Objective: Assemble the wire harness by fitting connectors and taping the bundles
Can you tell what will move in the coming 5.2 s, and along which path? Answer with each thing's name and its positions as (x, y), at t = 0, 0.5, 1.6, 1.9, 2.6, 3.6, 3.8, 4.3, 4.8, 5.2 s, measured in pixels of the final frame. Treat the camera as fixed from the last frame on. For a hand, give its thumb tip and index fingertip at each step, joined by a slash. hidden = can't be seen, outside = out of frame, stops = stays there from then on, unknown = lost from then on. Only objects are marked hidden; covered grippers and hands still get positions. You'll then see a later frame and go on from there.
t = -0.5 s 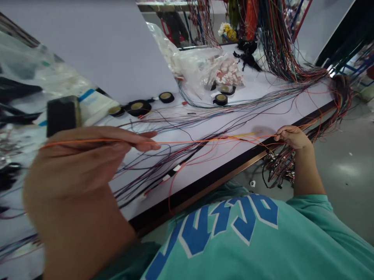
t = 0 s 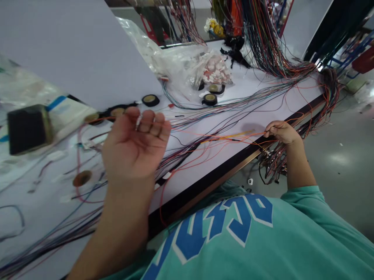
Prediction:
orange-red wire: (181, 148) (183, 149) (181, 138) (200, 118) (198, 127) (181, 121) (160, 118) (126, 126) (78, 153) (27, 187)
left hand: (111, 114)/(131, 111) (228, 135)/(227, 134) (231, 129)/(224, 144) (131, 116)/(170, 108) (161, 127)/(165, 135) (125, 123)/(128, 126) (102, 128)/(100, 123) outside unknown
right hand: (270, 130)/(266, 131) (273, 128)/(268, 129) (269, 125)/(264, 126) (267, 121)/(263, 123) (271, 102)/(270, 102) (265, 98)/(268, 98) (252, 97)/(252, 95) (256, 93)/(255, 89) (219, 100)/(218, 104) outside

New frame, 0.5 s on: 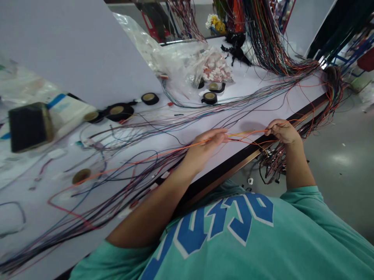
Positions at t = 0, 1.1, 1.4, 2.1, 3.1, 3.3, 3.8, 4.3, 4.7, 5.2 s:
orange-red wire: (181, 149) (178, 138) (198, 117) (197, 127) (179, 121) (158, 117) (123, 125) (74, 152) (18, 188) (44, 177)
left hand: (227, 135)/(226, 133) (229, 129)/(222, 145) (128, 116)/(167, 107) (159, 127)/(162, 135) (122, 122)/(124, 125) (99, 127)/(96, 122) outside unknown
right hand: (273, 128)/(268, 129) (269, 125)/(264, 126) (267, 121)/(263, 123) (271, 102)/(270, 101) (266, 97)/(269, 97) (252, 96)/(252, 94) (256, 91)/(255, 88) (218, 99)/(217, 104) outside outside

